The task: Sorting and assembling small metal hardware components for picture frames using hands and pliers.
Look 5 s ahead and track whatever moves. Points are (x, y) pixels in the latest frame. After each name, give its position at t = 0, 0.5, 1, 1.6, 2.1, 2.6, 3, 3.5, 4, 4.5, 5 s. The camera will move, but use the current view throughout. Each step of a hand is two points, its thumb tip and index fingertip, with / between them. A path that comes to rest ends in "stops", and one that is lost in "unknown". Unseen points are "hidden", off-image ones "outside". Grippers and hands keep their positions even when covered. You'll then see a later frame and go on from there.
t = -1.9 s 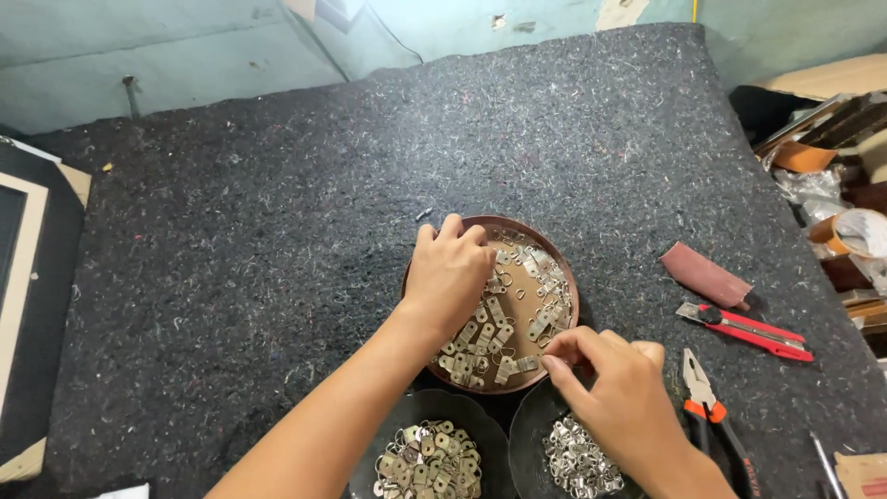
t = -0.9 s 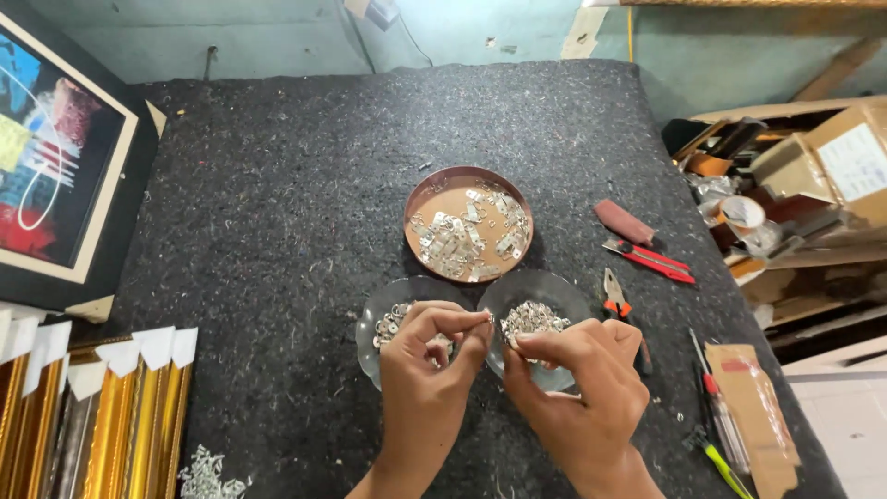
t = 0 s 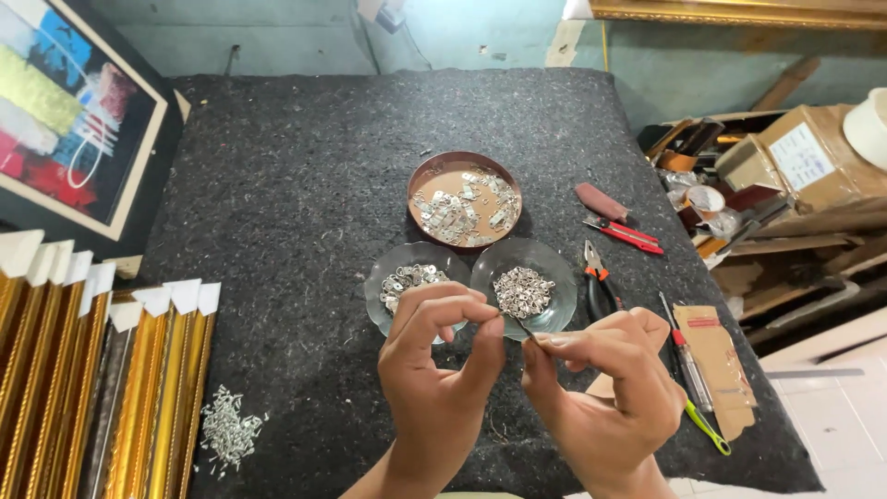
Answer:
small metal D-ring hanger: (525, 330) (568, 302) (635, 299) (733, 343) (736, 309) (719, 306) (690, 317) (679, 313) (671, 306) (661, 311) (661, 333)
left hand: (495, 319)/(493, 322) (555, 298)/(550, 303) (629, 307)/(614, 280) (718, 347)/(721, 329) (753, 333)/(737, 321) (763, 339)/(729, 321) (741, 360)/(708, 290) (701, 326)/(691, 310) (703, 322)/(684, 304) (654, 305)/(651, 315) (656, 311)/(646, 332)
right hand: (532, 332)/(556, 343) (573, 308)/(600, 316) (657, 302)/(676, 306) (770, 352)/(767, 346) (717, 304)/(720, 297) (702, 310)/(705, 309) (703, 317)/(697, 326) (677, 310)/(689, 321) (672, 306)/(680, 314) (663, 318)/(679, 296) (672, 336)/(671, 337)

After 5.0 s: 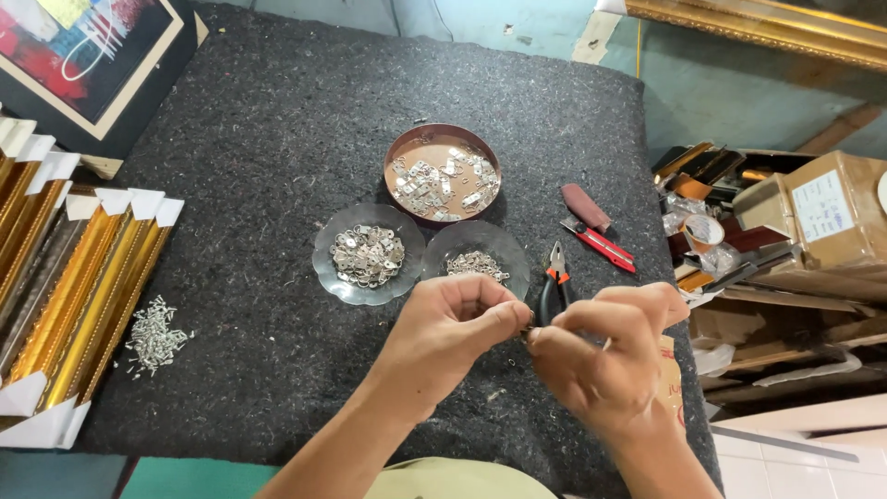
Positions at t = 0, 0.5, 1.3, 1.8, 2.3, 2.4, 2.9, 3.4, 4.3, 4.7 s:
pliers with orange and black handles: (557, 273) (557, 273) (557, 273) (557, 273) (557, 273) (557, 273) (557, 273) (590, 260) (570, 281) (543, 318)
small metal D-ring hanger: (528, 330) (545, 292) (559, 295) (561, 292) (524, 290) (513, 289) (479, 308) (486, 303) (458, 254) (479, 249)
left hand: (530, 307)/(517, 327) (534, 291)/(537, 300) (555, 306)/(560, 297) (552, 310)/(560, 292) (519, 296)/(520, 303) (506, 293)/(508, 309) (476, 306)/(469, 314) (481, 303)/(486, 308) (449, 256)/(458, 258) (472, 245)/(479, 256)
right hand: (537, 335)/(533, 336) (549, 301)/(555, 319) (564, 304)/(561, 304) (566, 298)/(557, 307) (567, 289)/(532, 308) (561, 282)/(530, 288) (534, 315)/(553, 308) (589, 283)/(594, 300) (576, 299)/(533, 294) (558, 325)/(516, 374)

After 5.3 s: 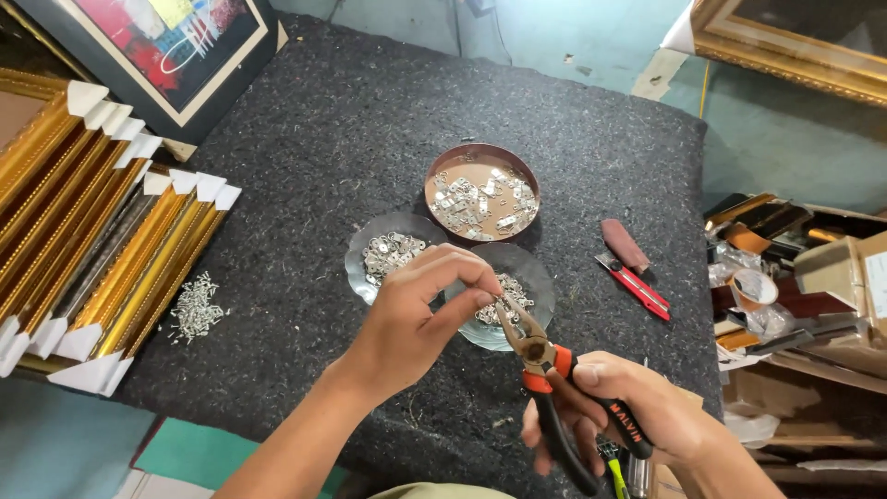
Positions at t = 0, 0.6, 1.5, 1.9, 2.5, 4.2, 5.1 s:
pliers with orange and black handles: (546, 367) (498, 358) (331, 338) (302, 332) (405, 351) (573, 289) (573, 289)
small metal D-ring hanger: (500, 298) (486, 293) (344, 258) (309, 245) (343, 283) hidden hidden
left hand: (489, 288)/(497, 298) (464, 283)/(483, 290) (326, 245)/(343, 254) (301, 245)/(295, 262) (338, 286)/(332, 290) unknown
right hand: (573, 371)/(546, 423) (556, 378)/(512, 433) (407, 370)/(364, 431) (367, 357)/(346, 422) (416, 379)/(398, 383) (558, 316)/(574, 313) (556, 321)/(576, 314)

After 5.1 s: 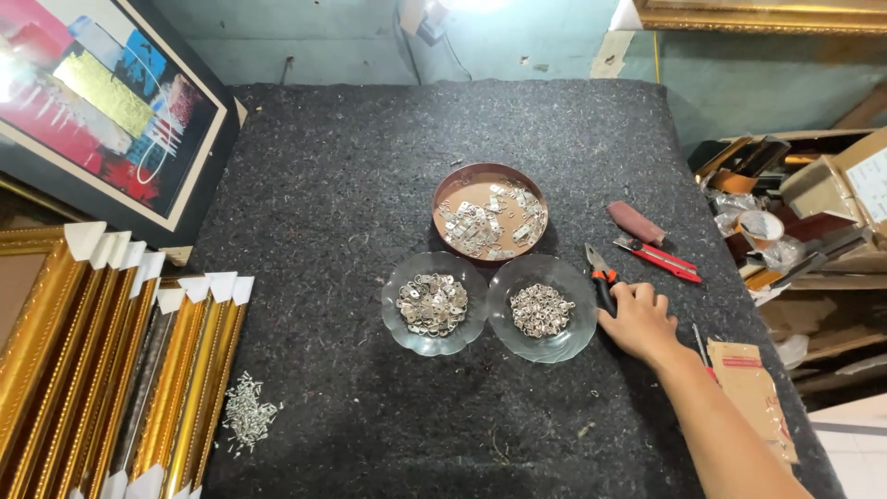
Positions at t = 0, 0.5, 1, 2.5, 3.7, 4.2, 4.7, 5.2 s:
small metal D-ring hanger: hidden hidden hidden hidden (490, 198) (479, 195) (500, 204) (502, 220)
right hand: (600, 313)/(614, 300) (600, 317)/(613, 299) (582, 250)/(586, 250) (494, 211)/(491, 198) (497, 199)/(491, 199) (487, 199)/(483, 198) (505, 204)/(502, 203) (516, 227)/(509, 222)

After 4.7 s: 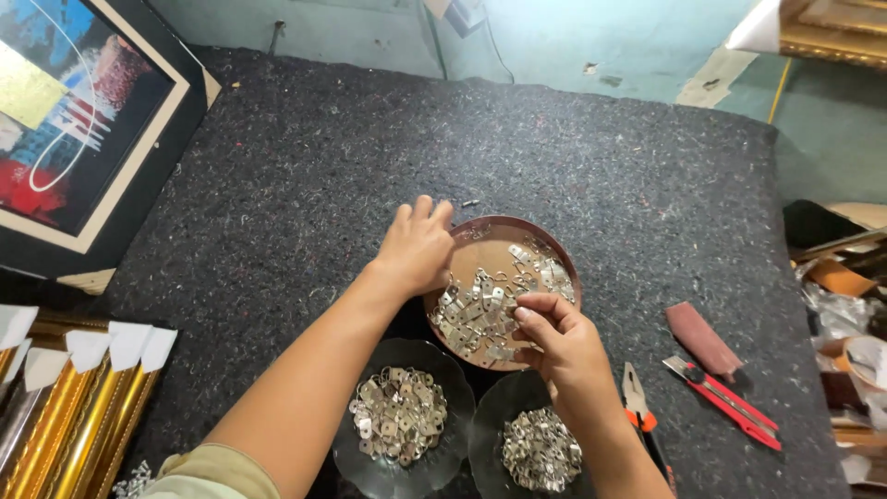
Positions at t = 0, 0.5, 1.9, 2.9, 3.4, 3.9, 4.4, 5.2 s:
small metal D-ring hanger: (513, 309) (507, 372) outside outside outside hidden hidden hidden
left hand: (442, 272)/(434, 259) (483, 381)/(480, 372) outside outside unknown
right hand: (520, 312)/(518, 306) (527, 392)/(518, 374) outside outside outside outside outside outside

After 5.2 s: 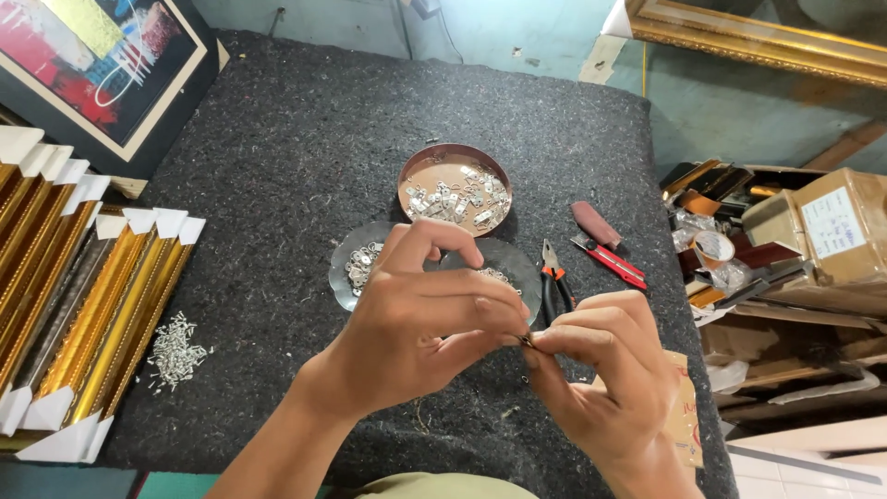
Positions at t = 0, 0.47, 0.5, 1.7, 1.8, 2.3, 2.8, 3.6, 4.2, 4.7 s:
small metal D-ring hanger: (527, 340) (517, 332) (517, 332) (501, 307) (500, 308) (507, 309) (502, 326) (498, 328) (510, 313) (509, 312)
left hand: (519, 328)/(522, 333) (514, 335)/(514, 321) (516, 334)/(511, 317) (495, 307)/(502, 309) (492, 306)/(500, 314) (493, 317)/(494, 325) (492, 329)/(490, 339) (484, 333)/(483, 349) (503, 305)/(501, 327) (507, 299)/(508, 314)
right hand: (530, 345)/(543, 342) (524, 340)/(535, 331) (524, 340)/(534, 332) (509, 313)/(512, 305) (507, 313)/(507, 303) (507, 313)/(519, 311) (508, 329)/(518, 331) (507, 341)/(507, 345) (514, 312)/(519, 317) (510, 318)/(521, 316)

